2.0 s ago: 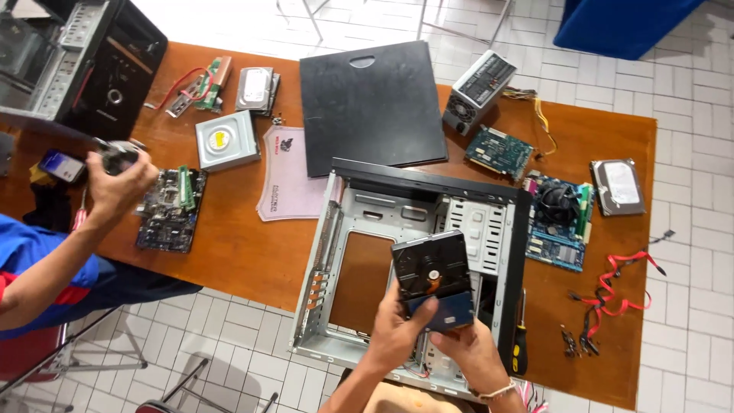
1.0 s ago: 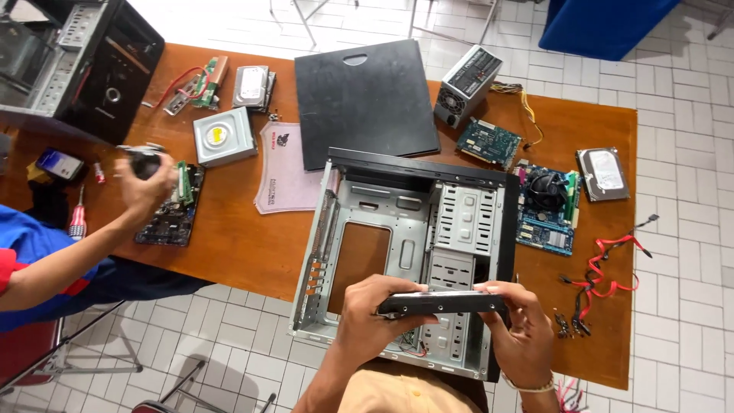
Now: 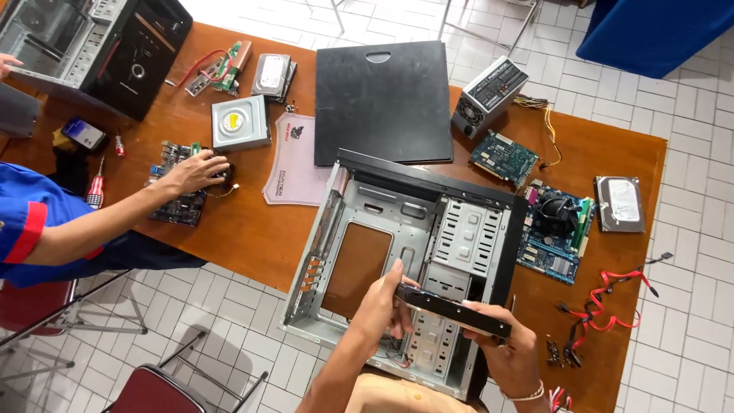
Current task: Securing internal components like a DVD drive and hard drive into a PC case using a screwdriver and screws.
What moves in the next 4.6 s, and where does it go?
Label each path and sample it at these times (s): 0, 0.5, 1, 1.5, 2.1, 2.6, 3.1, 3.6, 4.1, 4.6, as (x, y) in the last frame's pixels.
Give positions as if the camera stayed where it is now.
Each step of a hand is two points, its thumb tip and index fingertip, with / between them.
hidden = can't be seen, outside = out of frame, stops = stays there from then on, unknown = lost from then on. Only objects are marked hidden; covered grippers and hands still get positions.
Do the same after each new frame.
black hard drive with blue circuit board: (452, 312) (447, 304) (454, 313) (441, 302) (421, 286) (419, 268) (382, 243) (397, 242) (414, 250) (423, 258)
left hand: (399, 262)/(422, 293) (452, 320)/(425, 309) (456, 325)/(440, 319) (443, 315)/(418, 305) (391, 285)/(402, 267) (385, 255)/(396, 243) (341, 233)/(360, 230) (364, 229)/(373, 229) (391, 236)/(398, 236) (406, 254)/(411, 252)
right hand: (467, 327)/(470, 306) (461, 330)/(434, 321) (421, 376)/(408, 347) (451, 319)/(449, 297) (444, 307)/(451, 291) (446, 286)/(451, 274) (468, 243)/(467, 239) (496, 234)/(507, 225) (496, 233)/(507, 225) (518, 240)/(527, 232)

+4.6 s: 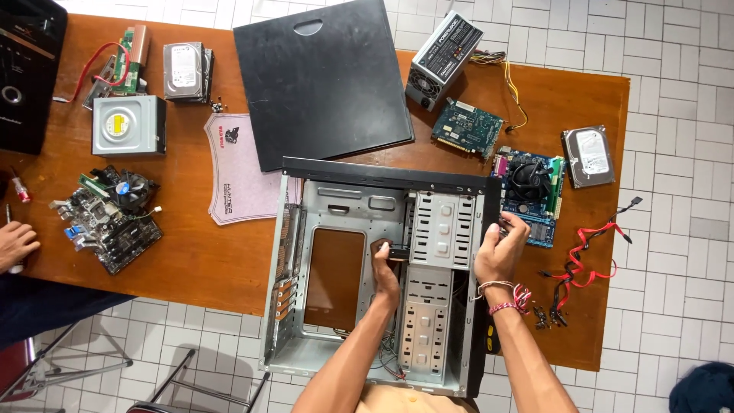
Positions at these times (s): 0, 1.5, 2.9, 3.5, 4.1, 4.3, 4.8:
black hard drive with blue circuit board: (401, 252) (403, 251) (403, 251) (404, 253) (384, 251) (375, 253) (400, 253)
left hand: (383, 252)/(388, 247) (399, 247)/(403, 244) (396, 247)/(400, 243) (403, 247)/(410, 246) (359, 248)/(368, 246) (343, 254)/(353, 251) (388, 255)/(395, 251)

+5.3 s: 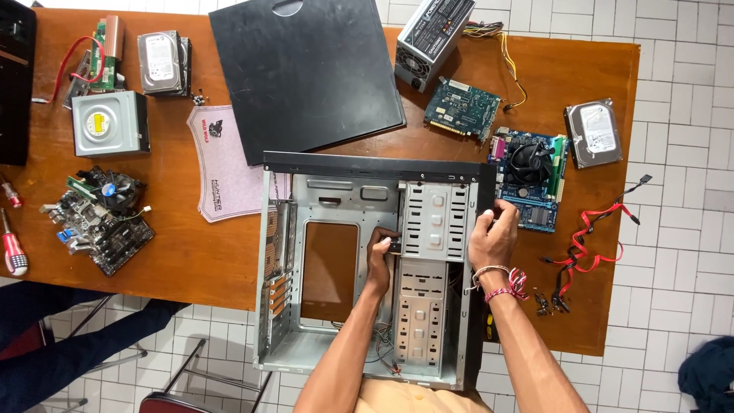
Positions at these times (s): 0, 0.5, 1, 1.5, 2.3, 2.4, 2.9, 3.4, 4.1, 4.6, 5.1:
small screw: hidden hidden hidden hidden hidden hidden hidden hidden hidden (538, 297) (540, 261)
right hand: (490, 213)/(496, 203) (491, 214)/(497, 203) (491, 214)/(497, 202) (491, 213)/(498, 202) (503, 211)/(506, 205) (530, 223)/(524, 217) (559, 335)/(563, 332) (548, 312)/(550, 305) (543, 302)/(542, 297) (541, 299)/(544, 299) (542, 265)/(544, 261)

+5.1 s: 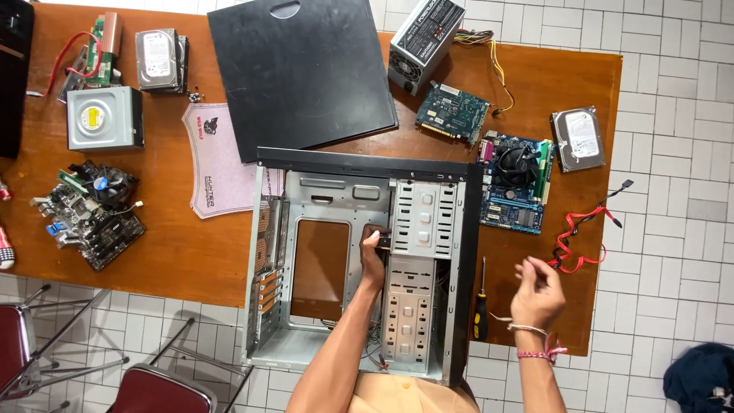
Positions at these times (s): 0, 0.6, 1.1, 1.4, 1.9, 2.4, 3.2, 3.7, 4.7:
black and yellow screwdriver: (481, 303) (481, 303) (481, 303) (481, 303) (481, 303) (481, 303) (481, 303) (489, 298) (412, 297)
small screw: (526, 260) (440, 245) (439, 244) (440, 243) (439, 243) (439, 244) (439, 245) (439, 245) (432, 251)
right hand: (528, 263)/(530, 260) (442, 247)/(444, 245) (439, 248)/(440, 246) (440, 248)/(440, 246) (437, 249)/(441, 248) (439, 249)/(442, 248) (490, 294)/(507, 296) (487, 309)/(500, 304) (497, 289)/(489, 271)

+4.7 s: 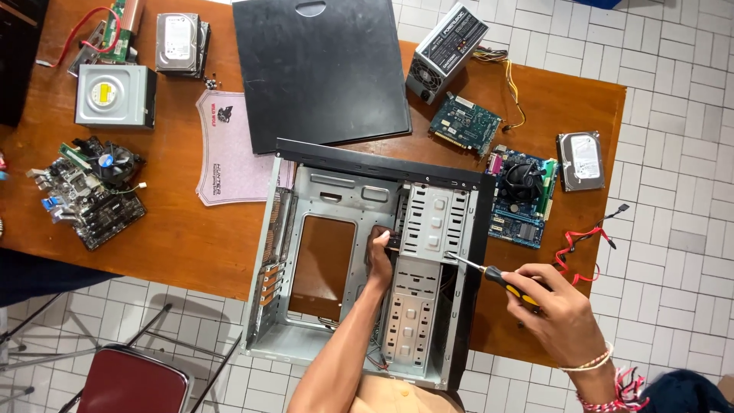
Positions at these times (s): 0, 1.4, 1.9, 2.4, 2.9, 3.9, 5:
black and yellow screwdriver: (493, 274) (474, 268) (480, 264) (474, 268) (480, 264) stops
right hand: (509, 294)/(504, 275) (504, 294)/(490, 275) (475, 276)/(513, 275) (488, 290)/(488, 268) (473, 264)/(510, 264) (469, 266)/(488, 261) (469, 269)/(496, 253)

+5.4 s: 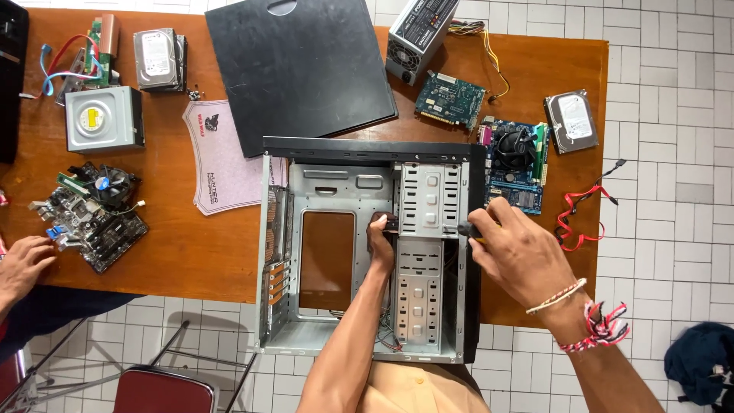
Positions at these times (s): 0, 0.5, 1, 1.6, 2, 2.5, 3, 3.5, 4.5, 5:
right hand: (474, 239)/(480, 229) (471, 233)/(484, 218) (488, 249)/(485, 222) (478, 239)/(485, 219) (479, 252)/(486, 217) (475, 236)/(491, 223) (480, 248)/(480, 224) (473, 229)/(495, 224) (470, 243)/(483, 207) (463, 236)/(487, 228)

